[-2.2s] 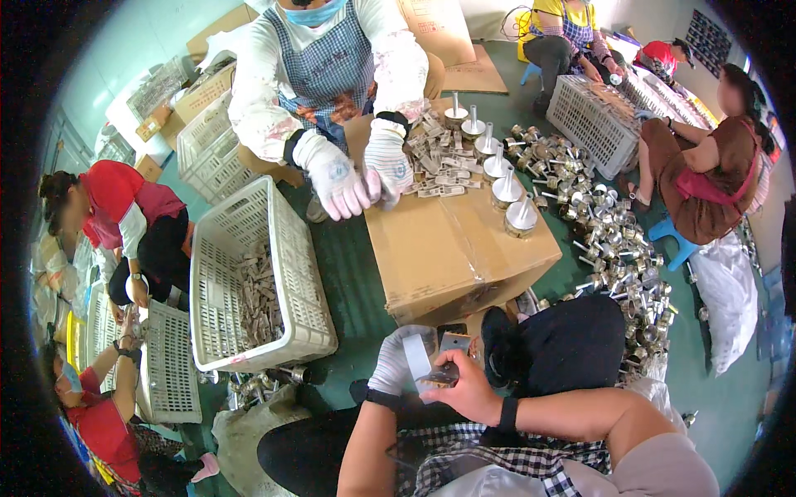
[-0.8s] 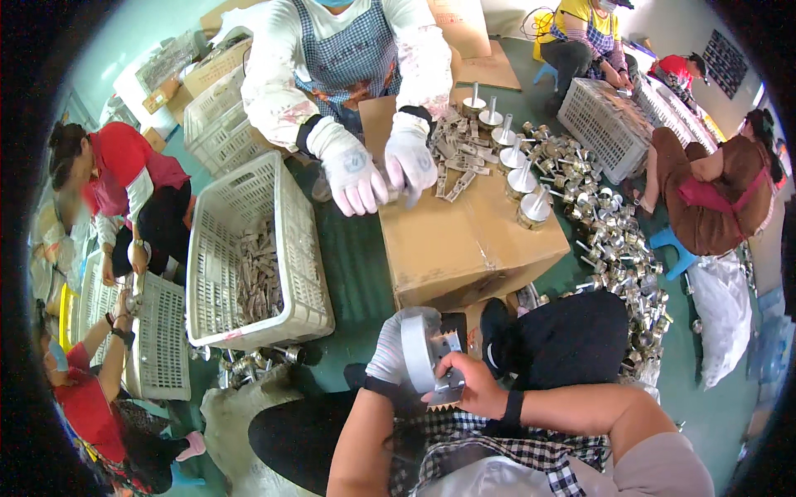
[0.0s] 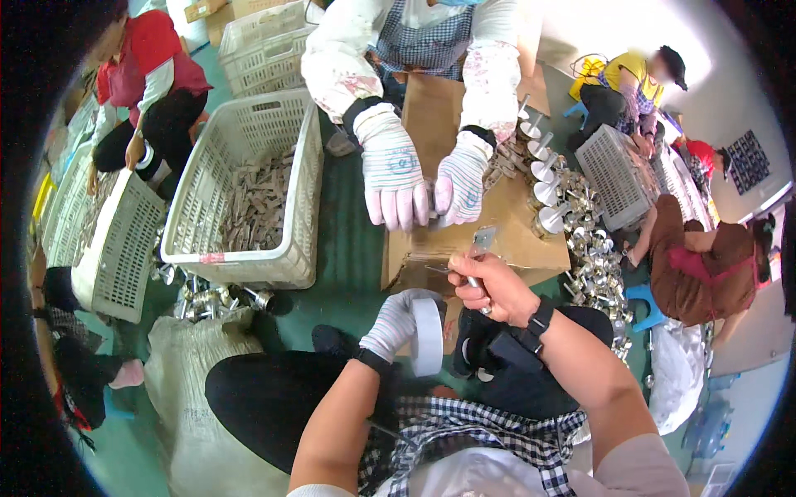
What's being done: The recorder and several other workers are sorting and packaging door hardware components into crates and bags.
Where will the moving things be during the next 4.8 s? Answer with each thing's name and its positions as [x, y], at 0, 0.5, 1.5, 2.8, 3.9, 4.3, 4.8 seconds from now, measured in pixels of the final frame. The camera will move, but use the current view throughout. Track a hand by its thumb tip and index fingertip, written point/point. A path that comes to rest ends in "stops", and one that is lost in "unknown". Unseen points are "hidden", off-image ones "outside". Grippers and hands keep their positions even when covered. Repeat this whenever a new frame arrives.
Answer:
white tape roll: [427, 335] [430, 334] [417, 251] [438, 193] [431, 191] stops
serrated metal tape cutter: [468, 258] [442, 260] [520, 216] [463, 287] [417, 307] stops
left hand: [435, 317]/[439, 303] [433, 314]/[437, 298] [427, 217]/[431, 210] [428, 151]/[440, 151] [424, 151]/[435, 154] [432, 158]/[434, 155] [429, 158]/[435, 155]
right hand: [457, 262]/[458, 274] [426, 272]/[440, 276] [497, 227]/[509, 220] [440, 313]/[445, 275] [411, 331]/[407, 304] [417, 329]/[405, 297] [418, 331]/[402, 298]

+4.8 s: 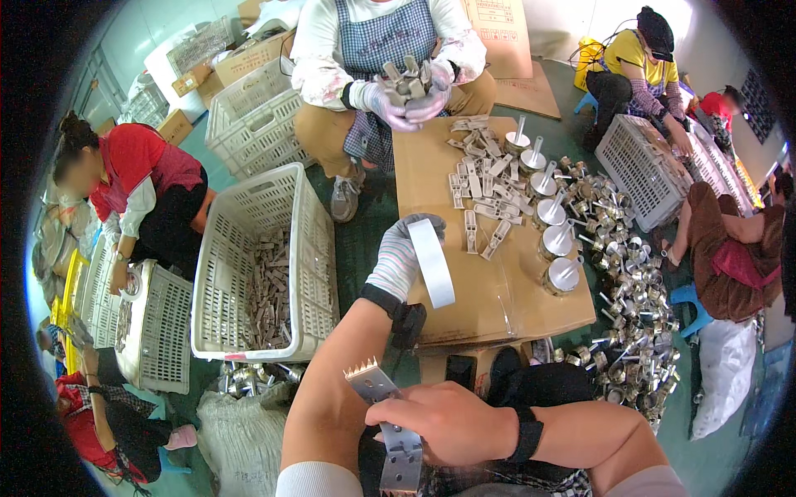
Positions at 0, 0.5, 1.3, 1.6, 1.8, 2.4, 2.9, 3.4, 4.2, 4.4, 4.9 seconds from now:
white tape roll: [432, 262] [434, 263] [432, 262] [431, 262] [431, 263] [431, 264] [430, 256] [426, 257] [418, 252] [412, 283] [421, 383]
serrated metal tape cutter: [394, 426] [394, 428] [396, 428] [397, 427] [397, 426] [412, 402] [467, 264] [464, 266] [454, 263] [444, 323] [452, 418]
left hand: [422, 225]/[429, 219] [419, 223]/[429, 220] [419, 221]/[430, 221] [422, 225]/[429, 221] [422, 226]/[427, 223] [428, 234]/[424, 222] [419, 224]/[432, 222] [418, 224]/[432, 220] [413, 218]/[427, 219] [415, 239]/[431, 243] [421, 342]/[430, 340]
right hand: [404, 443]/[379, 421] [404, 439]/[378, 421] [405, 441]/[381, 420] [406, 442]/[382, 421] [406, 443]/[383, 419] [404, 421]/[396, 400] [439, 288]/[464, 274] [434, 289]/[459, 273] [424, 295]/[453, 272] [416, 354]/[442, 329] [427, 435]/[448, 423]

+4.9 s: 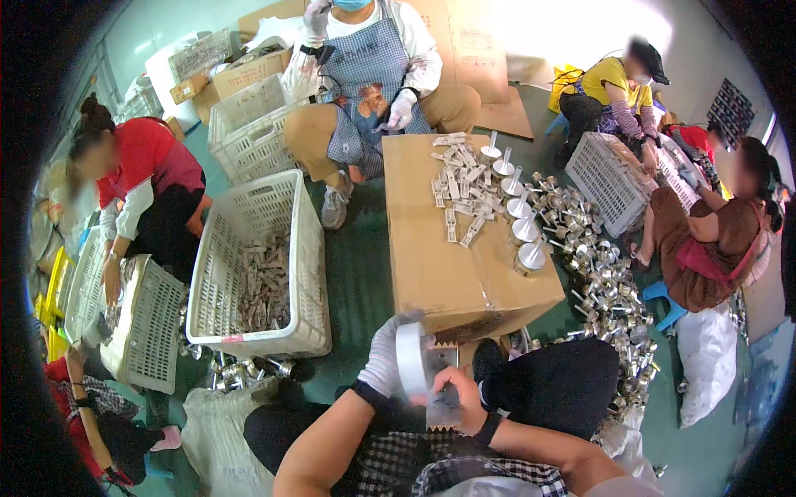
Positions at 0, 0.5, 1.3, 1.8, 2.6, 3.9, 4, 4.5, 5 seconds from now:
white tape roll: [412, 362] [425, 361] [422, 362] [434, 358] [428, 363] [430, 363] [426, 365] stops
serrated metal tape cutter: [443, 388] [458, 376] [452, 370] [492, 315] [478, 347] [481, 320] [476, 320] [475, 315] [479, 309]
left hand: [411, 322]/[419, 321] [432, 347]/[428, 319] [428, 342]/[431, 334] [434, 337]/[438, 326] [440, 349]/[440, 335] [436, 344]/[437, 333] [432, 344]/[434, 334] stops
right hand: [421, 406]/[439, 392] [430, 397]/[454, 387] [427, 395]/[450, 383] [489, 338]/[492, 322] [491, 360]/[486, 348] [466, 342]/[486, 314] [463, 343]/[483, 317] [472, 325]/[489, 297] [477, 327]/[488, 296]

